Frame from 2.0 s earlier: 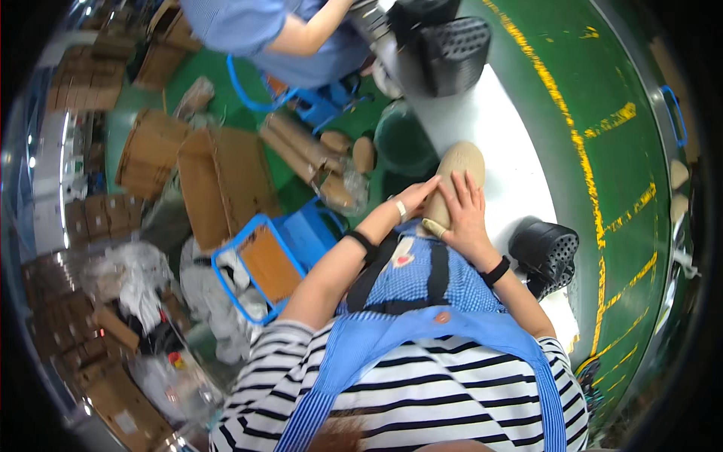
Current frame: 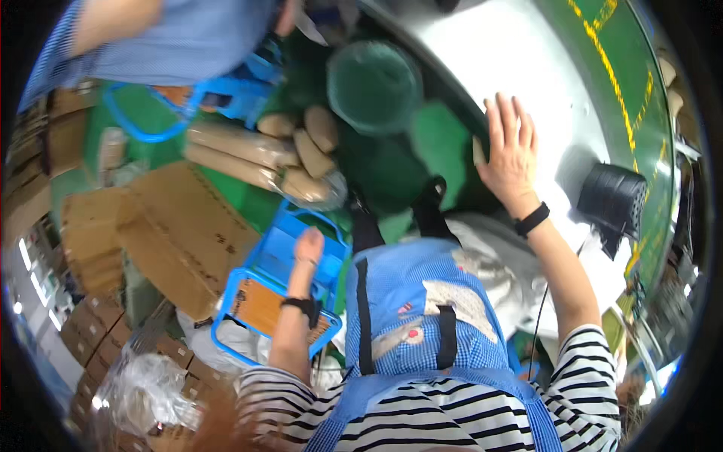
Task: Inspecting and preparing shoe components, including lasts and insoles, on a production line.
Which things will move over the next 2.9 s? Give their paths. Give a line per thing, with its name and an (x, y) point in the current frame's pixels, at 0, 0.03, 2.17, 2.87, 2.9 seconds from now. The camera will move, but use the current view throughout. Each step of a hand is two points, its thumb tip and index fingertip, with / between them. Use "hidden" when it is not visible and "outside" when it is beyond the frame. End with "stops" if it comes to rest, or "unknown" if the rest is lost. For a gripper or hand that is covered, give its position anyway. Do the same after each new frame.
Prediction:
blue step stool with wooden seat: (278, 288) (278, 288) (349, 279) stops
left hand: (317, 229)/(313, 228) (315, 242)/(312, 241) (388, 290)/(385, 287) (386, 281)/(383, 278) (388, 280)/(385, 278)
right hand: (486, 139)/(494, 97) (480, 142)/(486, 100) (526, 186)/(536, 157) (532, 209)/(538, 178) (537, 217)/(541, 188)

